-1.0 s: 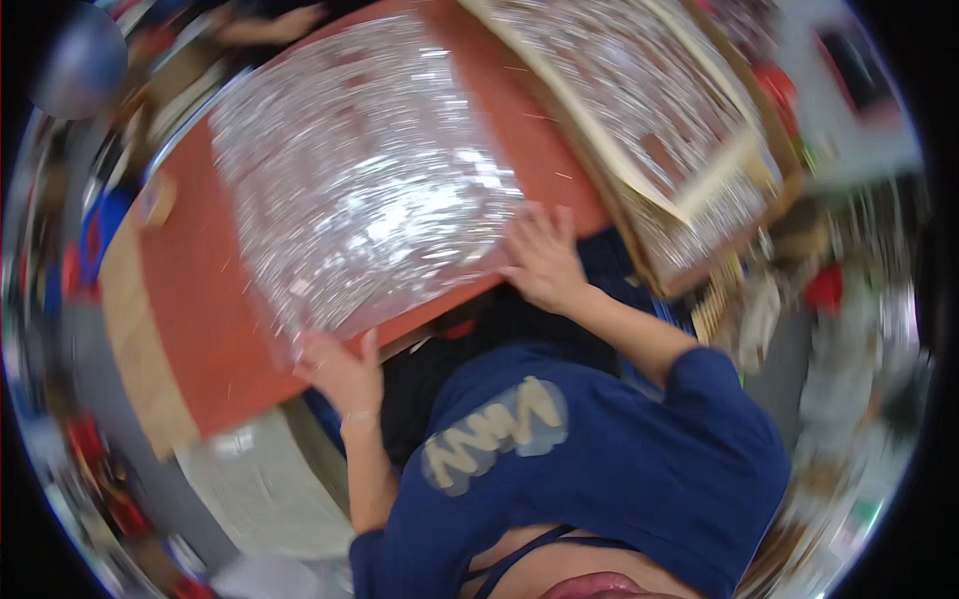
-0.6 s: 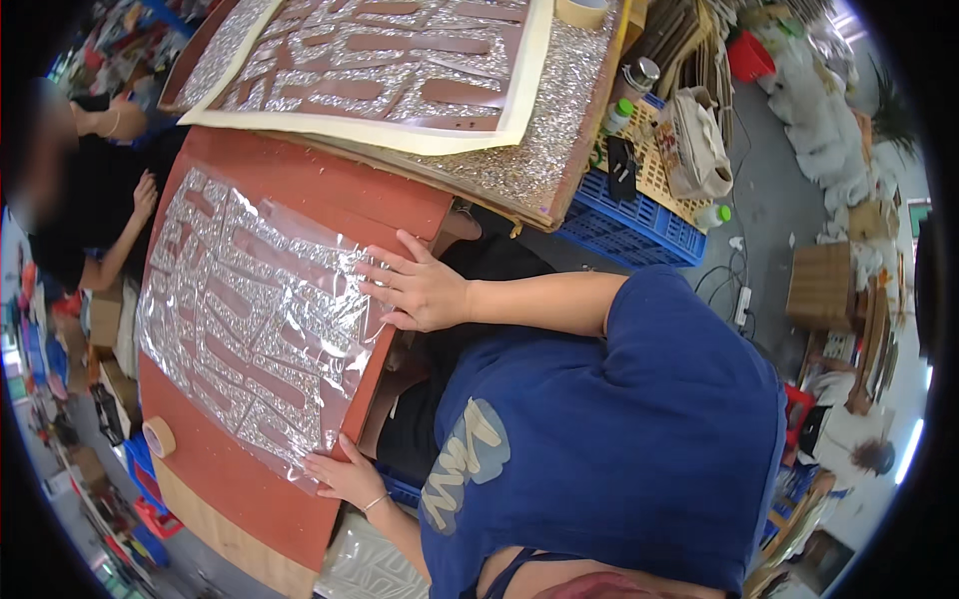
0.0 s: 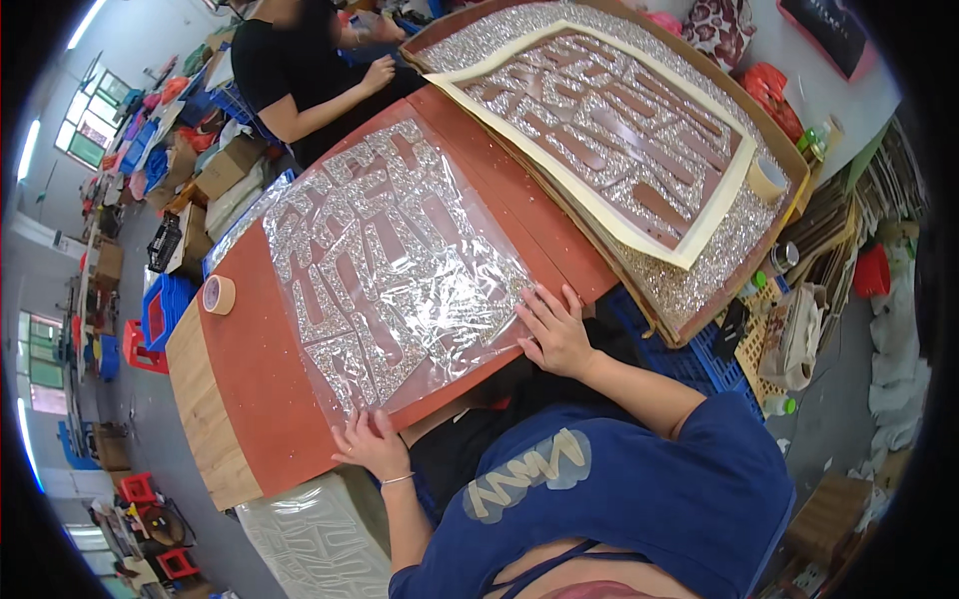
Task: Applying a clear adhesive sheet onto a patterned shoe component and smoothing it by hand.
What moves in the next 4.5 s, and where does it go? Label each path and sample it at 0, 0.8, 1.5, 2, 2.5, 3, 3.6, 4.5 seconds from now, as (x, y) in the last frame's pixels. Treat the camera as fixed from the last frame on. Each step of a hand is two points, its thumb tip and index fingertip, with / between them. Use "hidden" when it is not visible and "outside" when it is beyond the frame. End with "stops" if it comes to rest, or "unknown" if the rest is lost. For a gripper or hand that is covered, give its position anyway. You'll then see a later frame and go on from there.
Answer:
white paper sheet: (797, 93) (797, 93) (797, 93) (797, 93) (797, 93) (797, 93) (796, 103) (786, 60)
left hand: (382, 414)/(364, 415) (422, 311)/(369, 308) (332, 287)/(295, 276) (314, 280)/(274, 291) (422, 230)/(376, 191) (456, 227)/(435, 185) (447, 290)/(404, 260) (535, 177)/(516, 162)
right hand: (523, 342)/(522, 308) (533, 330)/(526, 298) (517, 342)/(515, 308) (508, 340)/(506, 306) (552, 322)/(546, 296) (776, 124)/(781, 127) (777, 123)/(781, 115) (758, 81)/(761, 66)

